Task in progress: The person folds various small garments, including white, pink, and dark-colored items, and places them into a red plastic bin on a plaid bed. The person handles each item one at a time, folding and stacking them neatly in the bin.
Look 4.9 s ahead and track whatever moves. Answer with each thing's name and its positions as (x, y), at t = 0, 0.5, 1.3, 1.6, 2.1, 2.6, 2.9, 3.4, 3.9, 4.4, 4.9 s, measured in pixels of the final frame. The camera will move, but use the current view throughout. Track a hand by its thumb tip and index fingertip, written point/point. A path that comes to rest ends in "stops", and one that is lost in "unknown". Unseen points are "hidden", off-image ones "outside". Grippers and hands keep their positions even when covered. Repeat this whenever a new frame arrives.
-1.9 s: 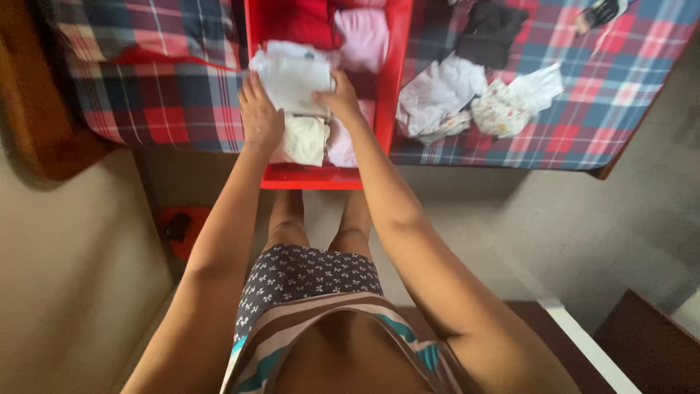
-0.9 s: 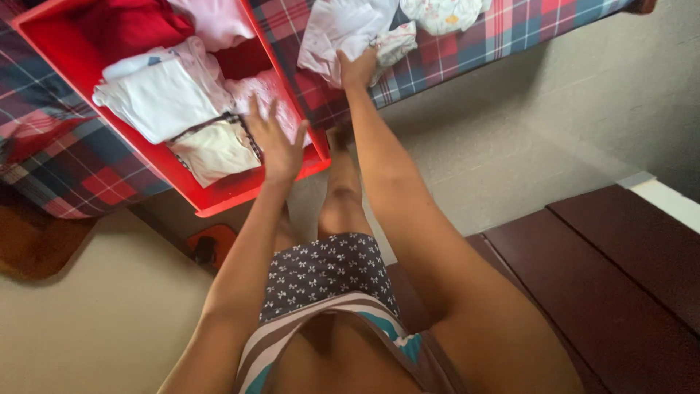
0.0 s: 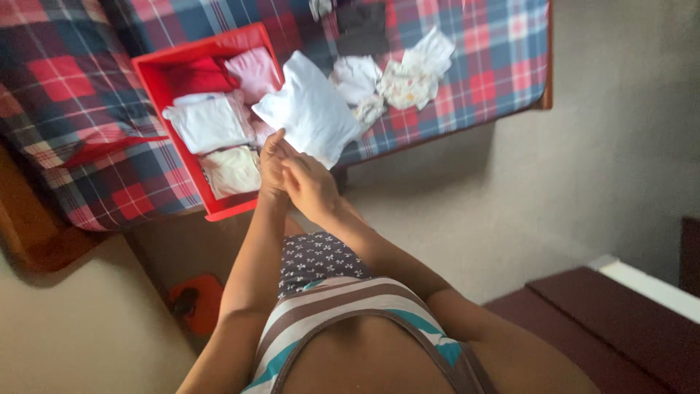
white folded garment: (310, 112) (304, 184) (356, 253) (323, 249) (225, 181) (198, 127) (198, 127) (193, 122) (202, 130) stops
white folded garment: (357, 77) (357, 77) (357, 77) (357, 77) (357, 77) (357, 77) (357, 77) (357, 77) (357, 77) (357, 77) (323, 97)
left hand: (277, 134)/(297, 123) (248, 200)/(276, 175) (321, 269)/(331, 250) (291, 260)/(308, 240) (183, 202)/(198, 185) (169, 158)/(156, 154) (200, 127)/(186, 111) (199, 133)/(185, 118) (203, 134)/(185, 119) (251, 132)/(236, 120) (282, 142)/(272, 132)
right hand: (287, 170)/(288, 160) (321, 200)/(319, 163) (361, 268)/(359, 246) (325, 276)/(322, 242) (247, 183)/(238, 175) (203, 127)/(205, 117) (208, 128)/(211, 118) (194, 123)/(189, 105) (222, 133)/(220, 122) (324, 118)/(327, 107) (332, 101)/(327, 95)

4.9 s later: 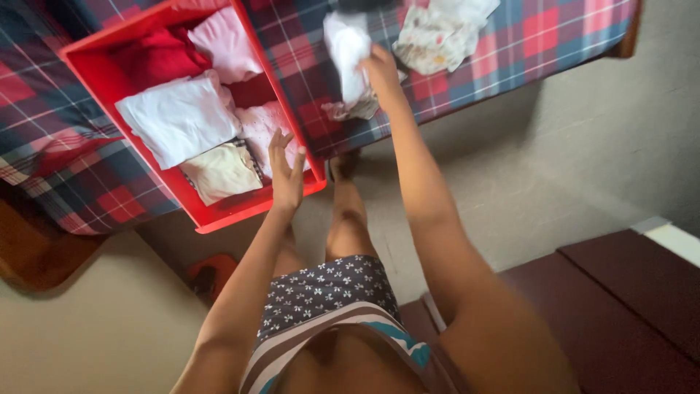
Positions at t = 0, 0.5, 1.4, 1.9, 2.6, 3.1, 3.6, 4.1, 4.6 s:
white folded garment: (349, 53) (314, 157) (239, 276) (268, 278) (242, 250) (194, 167) (163, 112) (172, 114) (191, 121)
left hand: (301, 149)/(284, 130) (269, 191)/(304, 171) (212, 289)/(245, 270) (244, 364)/(273, 314) (207, 301)/(221, 264) (158, 195)/(144, 177) (152, 136)/(142, 111) (165, 123)/(152, 99) (190, 118)/(155, 102)
right hand: (364, 63)/(356, 52) (318, 179)/(313, 164) (243, 331)/(236, 319) (299, 290)/(321, 256) (246, 280)/(248, 237) (186, 173)/(171, 150) (171, 132)/(157, 107) (166, 122)/(153, 95) (257, 153)/(284, 136)

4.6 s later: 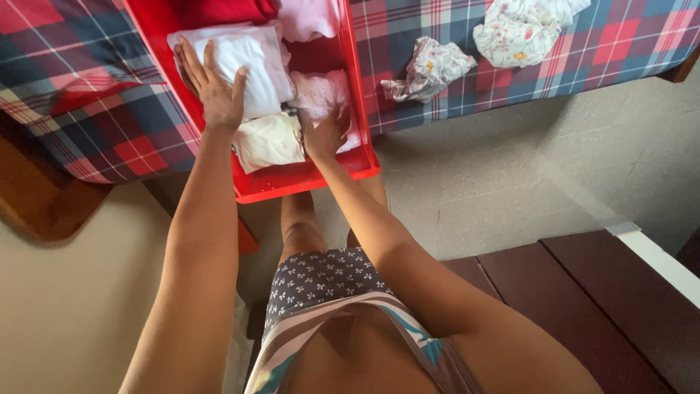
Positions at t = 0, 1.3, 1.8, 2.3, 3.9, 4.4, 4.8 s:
white folded garment: (243, 71) (231, 83) stops
light pink folded garment: (308, 16) (205, 17) (189, 18) (175, 18) (216, 22) stops
dark gray folded garment: outside outside outside outside outside (405, 101) (364, 211)
left hand: (247, 69)/(207, 42) (234, 76)/(189, 43) (234, 76)/(190, 46) (232, 74)/(186, 42) (373, 125)/(359, 109) (365, 132)/(400, 128) (329, 310)/(368, 276)
right hand: (310, 118)/(342, 103) (196, 28)/outside unknown

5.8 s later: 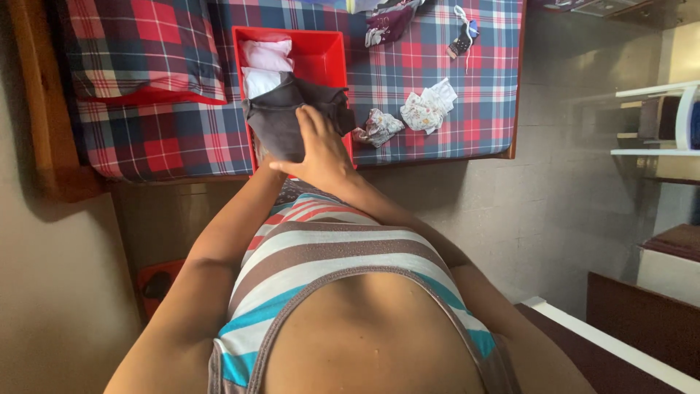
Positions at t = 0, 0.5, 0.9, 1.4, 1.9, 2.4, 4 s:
dark gray folded garment: (293, 118) (285, 116) (295, 121) (318, 142) (249, 164) (222, 159) (213, 165)
left hand: (290, 118)/(307, 107) (262, 106)/(284, 112) (264, 107)/(299, 106) (310, 138)/(317, 131) (232, 146)/(229, 141) (237, 166)/(230, 151) (364, 86)/(358, 85)
right hand: (275, 166)/(301, 107) (295, 114)/(304, 116) (299, 119)/(299, 111) (331, 138)/(335, 128) (254, 154)/(251, 144) (228, 141)/(225, 129) unknown

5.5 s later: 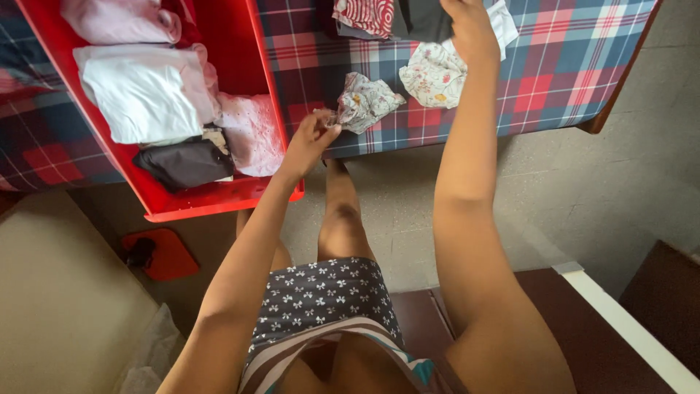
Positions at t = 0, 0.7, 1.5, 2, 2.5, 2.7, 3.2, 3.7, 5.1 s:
black folded garment: (422, 17) (175, 110) (186, 48) (205, 40) (204, 53) stops
red and white swirl-patterned garment: (364, 14) (364, 14) (364, 14) (364, 14) (346, 9) (340, 7) (331, 43) (241, 205) (268, 150)
left hand: (335, 127)/(326, 112) (185, 120)/(184, 102) (193, 63)/(176, 35) (232, 77)/(211, 39) (227, 79)/(211, 56) (229, 102)/(217, 87) (274, 106)/(284, 79) (179, 379)/(215, 376) (221, 213)/(212, 191)
right hand: (449, 21)/outside (211, 134)/(224, 101) (217, 68)/(208, 43) (245, 59)/(232, 45) unknown

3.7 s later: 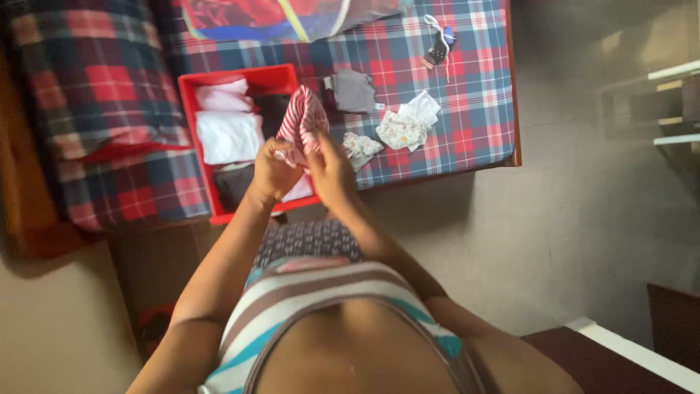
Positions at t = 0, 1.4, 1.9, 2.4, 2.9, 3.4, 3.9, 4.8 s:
red and white swirl-patterned garment: (302, 123) (299, 157) (276, 124) (273, 122) (269, 125) (271, 120) stops
light gray garment with tag: (353, 91) (353, 91) (353, 91) (353, 91) (353, 91) (351, 90) (338, 84) (314, 126)
left hand: (286, 140)/(304, 137) (279, 161)/(274, 150) (262, 123)/(250, 112) (268, 116)/(257, 100) (271, 121)/(270, 116) (286, 114)/(286, 110) (299, 92)/(289, 83) (304, 135)/(326, 129)
right hand: (305, 149)/(313, 129) (304, 154)/(313, 135) (273, 123)/(289, 104) (276, 126)/(280, 111) (290, 105)/(289, 95) (349, 95)/(350, 94) (362, 78)/(357, 80) (319, 154)/(326, 129)

